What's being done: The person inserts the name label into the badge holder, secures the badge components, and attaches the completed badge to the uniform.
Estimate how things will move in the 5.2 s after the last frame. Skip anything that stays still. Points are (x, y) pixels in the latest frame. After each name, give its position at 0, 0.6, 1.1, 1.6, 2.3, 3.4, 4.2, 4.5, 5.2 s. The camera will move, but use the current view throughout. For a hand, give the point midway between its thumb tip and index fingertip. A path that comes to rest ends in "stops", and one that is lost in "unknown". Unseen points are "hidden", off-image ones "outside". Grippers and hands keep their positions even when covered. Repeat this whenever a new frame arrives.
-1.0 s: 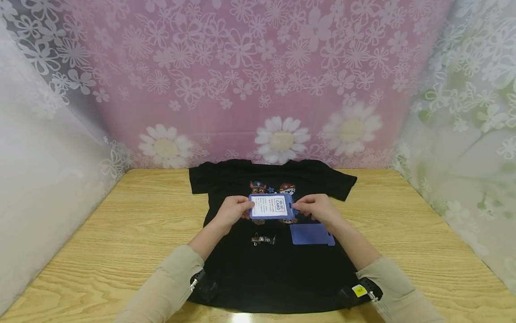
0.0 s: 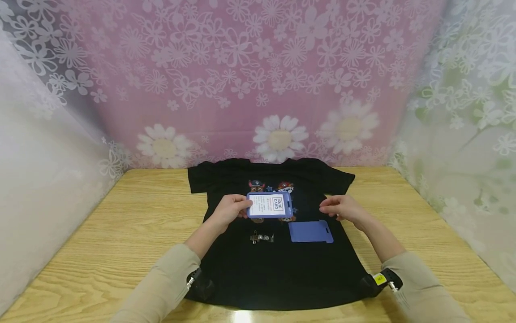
blue badge back cover: (310, 231) (310, 231) (310, 231) (310, 233) (311, 232) (321, 217) (308, 207) stops
right hand: (325, 207) (328, 219) (329, 226) (329, 228) (330, 228) (338, 209) (324, 197) (323, 198) (322, 201)

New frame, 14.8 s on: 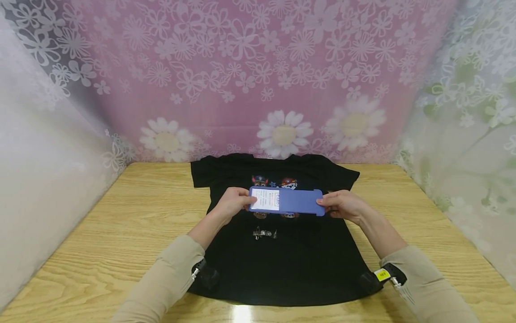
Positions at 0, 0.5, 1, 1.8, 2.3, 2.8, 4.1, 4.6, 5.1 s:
blue badge back cover: (302, 201) (301, 201) (303, 201) (306, 200) (304, 200) (300, 201) (289, 201) (284, 200) (283, 201)
right hand: (322, 203) (322, 202) (323, 202) (327, 201) (326, 202) (322, 203) (310, 202) stops

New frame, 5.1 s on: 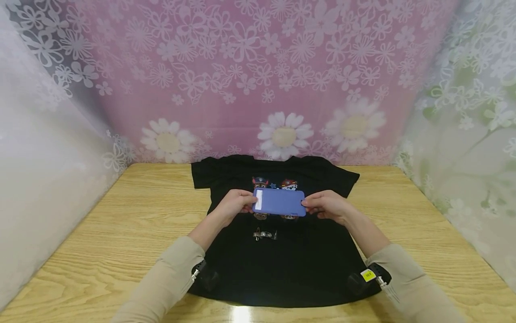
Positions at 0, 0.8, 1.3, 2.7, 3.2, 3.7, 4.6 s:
blue badge holder frame: (276, 201) (277, 201) (278, 204) (276, 203) (274, 202) (260, 195) (248, 188)
blue badge back cover: (284, 202) (281, 202) (280, 204) (277, 203) (275, 202) (261, 195) (248, 188)
left hand: (263, 200) (265, 200) (266, 202) (263, 201) (262, 201) (248, 195) (236, 189)
right hand: (307, 204) (304, 204) (304, 204) (303, 204) (300, 203) (292, 205) (270, 227)

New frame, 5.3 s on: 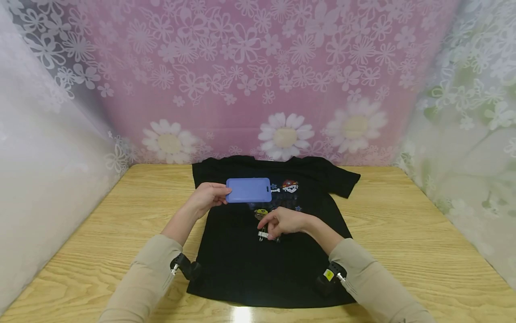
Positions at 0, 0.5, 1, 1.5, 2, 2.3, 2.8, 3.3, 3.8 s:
blue badge holder frame: (248, 190) (250, 190) (252, 192) (256, 193) (259, 194) (260, 195) (262, 197) stops
blue badge back cover: (249, 190) (251, 190) (253, 192) (257, 193) (259, 194) (261, 195) (263, 197) stops
metal badge clip with clear strap: (268, 235) (279, 230) (286, 224) (290, 209) (292, 199) stops
left hand: (238, 190) (239, 190) (242, 192) (245, 193) (247, 194) (250, 195) (252, 196) stops
right hand: (268, 232) (279, 226) (288, 222) (295, 208) (299, 199) (298, 197) stops

